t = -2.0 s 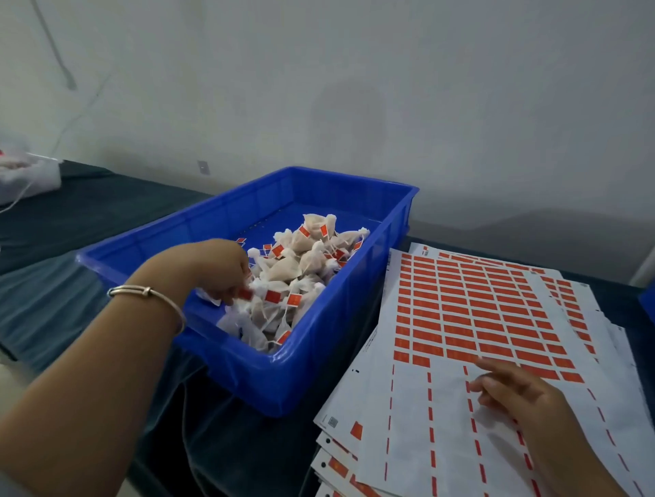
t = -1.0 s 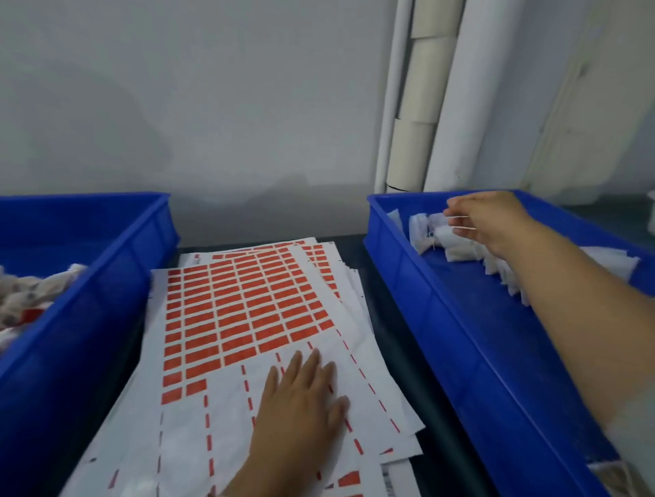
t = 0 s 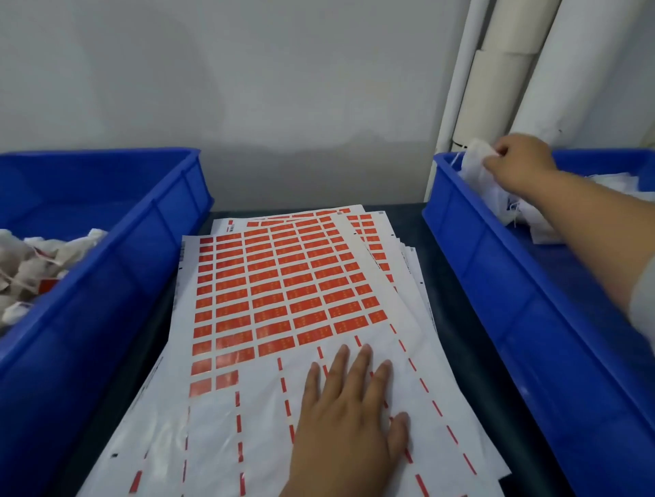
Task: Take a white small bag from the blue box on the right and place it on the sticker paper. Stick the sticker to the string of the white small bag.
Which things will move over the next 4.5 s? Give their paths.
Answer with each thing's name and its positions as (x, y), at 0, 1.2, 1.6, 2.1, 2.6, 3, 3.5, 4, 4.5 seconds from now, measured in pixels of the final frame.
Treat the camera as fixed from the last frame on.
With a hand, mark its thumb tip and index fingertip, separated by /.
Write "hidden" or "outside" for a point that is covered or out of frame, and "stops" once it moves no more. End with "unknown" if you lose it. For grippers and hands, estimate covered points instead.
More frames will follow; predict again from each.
small white drawstring bag: (484, 177) (298, 398) (309, 421) (314, 440) (353, 376) (317, 391) (305, 423) (309, 420) (307, 393)
left hand: (425, 417)/(392, 340) (276, 363)/(280, 361) (240, 342)/(238, 341) (217, 330)/(211, 329) (278, 370)/(281, 370) (299, 393)/(293, 405) (283, 370)/(289, 381) (279, 358)/(284, 368) (276, 355)/(283, 361)
right hand: (492, 155)/(494, 167) (283, 364)/(274, 363) (285, 374)/(284, 375) (265, 429)/(268, 420) (334, 345)/(325, 325) (295, 376)/(281, 376) (274, 412)/(271, 424) (276, 400)/(293, 378) (277, 391)/(283, 356)

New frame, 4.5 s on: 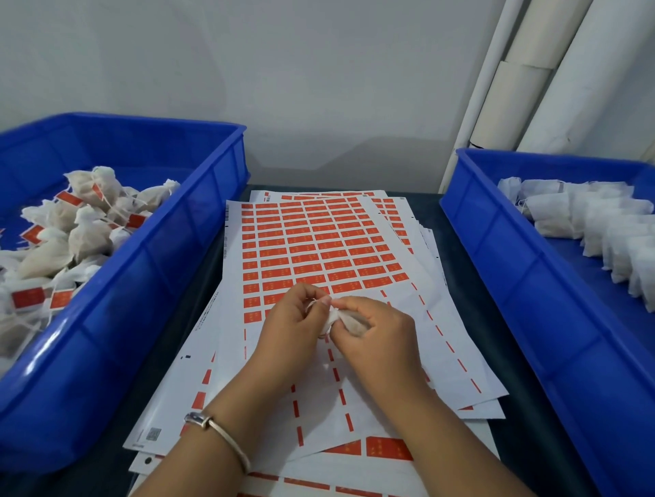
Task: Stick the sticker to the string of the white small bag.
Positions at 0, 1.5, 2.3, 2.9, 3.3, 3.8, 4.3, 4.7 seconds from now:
small white drawstring bag: (346, 324) (357, 324) (344, 342) (336, 337) (328, 350) stops
red sticker: hidden hidden hidden hidden (274, 315) (286, 312) (263, 299) (245, 289)
white sheet of red stickers: (325, 293) (325, 293) (325, 293) (325, 293) (325, 293) (322, 296) (315, 298) (310, 298)
left hand: (324, 290)/(331, 294) (332, 303)/(343, 297) (291, 274)/(292, 271) (290, 298)/(273, 279) (302, 319)/(276, 289) (296, 312)/(279, 312) (279, 302)/(279, 316) (245, 281)/(248, 286)
right hand: (325, 317)/(330, 291) (342, 298)/(328, 297) (319, 328)/(311, 308) (317, 280)/(302, 294) (312, 295)/(296, 312) (314, 294)/(299, 307) (314, 294)/(300, 303) (316, 295)/(308, 295)

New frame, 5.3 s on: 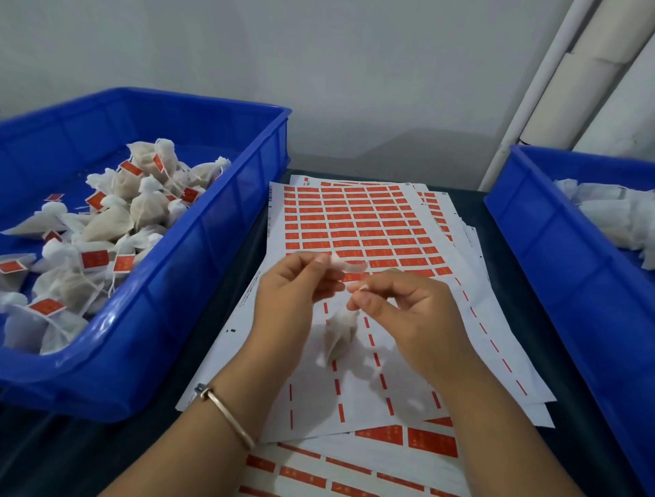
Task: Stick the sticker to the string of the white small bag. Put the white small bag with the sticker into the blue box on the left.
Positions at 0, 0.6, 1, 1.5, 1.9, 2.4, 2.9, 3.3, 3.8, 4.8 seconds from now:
small white drawstring bag: (340, 333) (354, 345) (354, 344) (332, 341) (330, 354) (325, 357) (325, 346) (316, 277) outside hidden
red sticker: (346, 266) (365, 287) (366, 288) (367, 289) (370, 302) (362, 300) (361, 291) (324, 218) outside hidden
left hand: (320, 256)/(338, 262) (345, 271)/(363, 281) (347, 273)/(362, 282) (347, 271)/(356, 276) (366, 288)/(373, 295) (358, 284)/(366, 294) (358, 283)/(358, 287) (311, 203)/(314, 209) outside/(12, 168) (455, 312)/(433, 281)
right hand: (360, 291)/(349, 287) (370, 274)/(372, 272) (372, 272)/(377, 270) (372, 271)/(379, 271) (372, 274)/(375, 276) (361, 285)/(363, 278) (360, 284)/(378, 259) (366, 285)/(363, 263) (347, 294)/(348, 281) (523, 162)/(519, 173)

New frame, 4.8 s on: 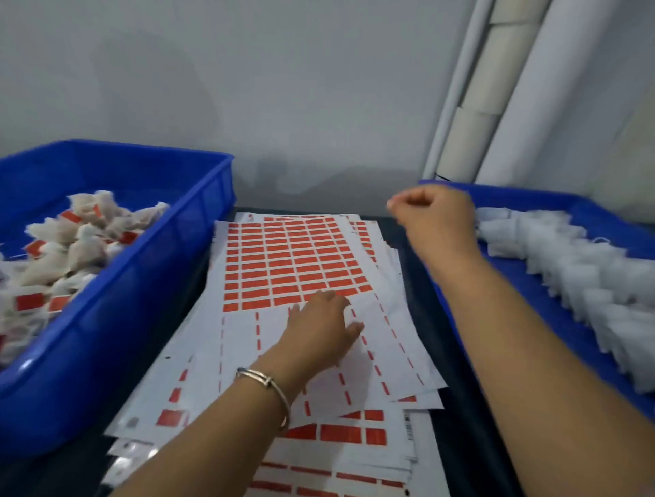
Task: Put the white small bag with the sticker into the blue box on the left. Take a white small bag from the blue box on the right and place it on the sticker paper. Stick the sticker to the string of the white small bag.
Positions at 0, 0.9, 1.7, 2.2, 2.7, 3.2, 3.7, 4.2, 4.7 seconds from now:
small white drawstring bag: hidden (465, 218) (351, 234) (299, 315) (296, 339) (306, 348) (344, 316) (315, 340) (308, 332)
left hand: (366, 322)/(352, 298) (378, 334)/(351, 362) (348, 274)/(321, 239) (276, 285)/(278, 278) (287, 299)/(289, 297) (261, 279)/(270, 285) (297, 308)/(296, 316) (309, 324)/(322, 319) (294, 299)/(300, 304)
right hand: (393, 200)/(387, 208) (458, 230)/(465, 230) (354, 219)/(353, 212) (305, 295)/(311, 295) (288, 310)/(287, 304) (274, 344)/(282, 340) (321, 298)/(322, 275) (285, 338)/(280, 331) (282, 331)/(287, 309)

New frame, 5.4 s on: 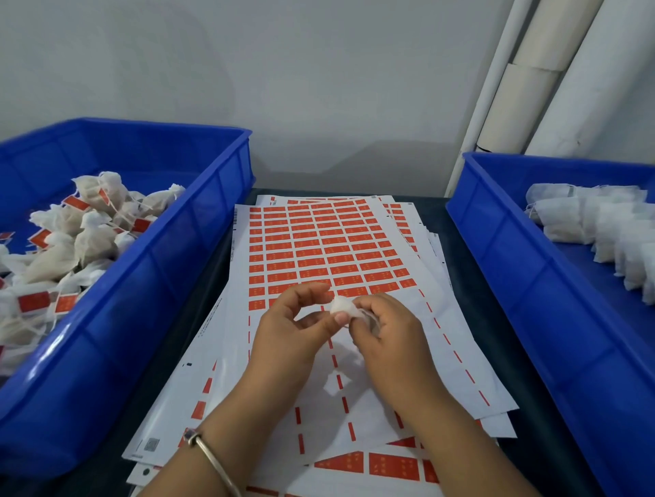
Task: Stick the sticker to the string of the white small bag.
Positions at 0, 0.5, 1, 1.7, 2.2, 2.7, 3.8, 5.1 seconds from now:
small white drawstring bag: (349, 314) (356, 345) (356, 339) (349, 362) (392, 340) (448, 306) (442, 336) (438, 332)
red sticker: (400, 284) (400, 284) (400, 284) (400, 284) (400, 284) (400, 284) (400, 284) (400, 300)
white sheet of red stickers: (331, 298) (331, 298) (331, 298) (331, 298) (331, 298) (331, 298) (320, 319) (318, 319)
left hand: (346, 307)/(332, 288) (332, 312)/(345, 302) (340, 318)/(343, 304) (306, 294)/(307, 287) (356, 263)/(358, 252) (423, 294)/(390, 264) (397, 307)/(388, 287) (397, 299)/(392, 299)
right hand: (341, 309)/(342, 297) (338, 317)/(324, 310) (343, 311)/(331, 307) (325, 331)/(307, 326) (384, 276)/(362, 289) (442, 250)/(425, 257) (398, 295)/(411, 267) (397, 281)/(415, 262)

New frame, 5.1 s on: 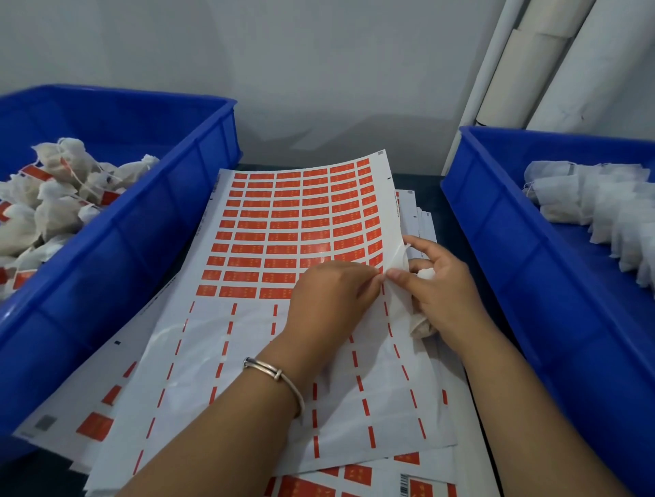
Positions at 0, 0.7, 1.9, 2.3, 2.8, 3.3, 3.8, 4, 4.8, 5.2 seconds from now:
small white drawstring bag: (423, 313) (423, 312) (424, 314) (433, 319) (353, 305) (320, 354) (326, 351) (325, 349) (333, 344) (340, 344)
red sticker: (378, 277) (377, 279) (341, 267) (308, 258) (288, 256) (319, 287) (325, 283) (323, 283) (330, 285) (340, 288)
white sheet of red stickers: (297, 298) (297, 299) (296, 300) (283, 303) stops
left hand: (382, 278)/(377, 278) (386, 278)/(379, 268) (328, 250)/(336, 256) (316, 265)/(294, 252) (285, 252)/(291, 254) (323, 265)/(336, 276) (325, 266)/(339, 272) (326, 267)/(339, 274) (328, 271)/(341, 274) (333, 273)/(346, 278)
right hand: (382, 260)/(401, 239) (385, 261)/(399, 253) (389, 265)/(397, 260) (415, 255)/(411, 264) (376, 252)/(364, 254) (338, 276)/(341, 275) (344, 271)/(344, 267) (345, 274)/(344, 266) (351, 268)/(353, 261) (357, 264)/(359, 255)

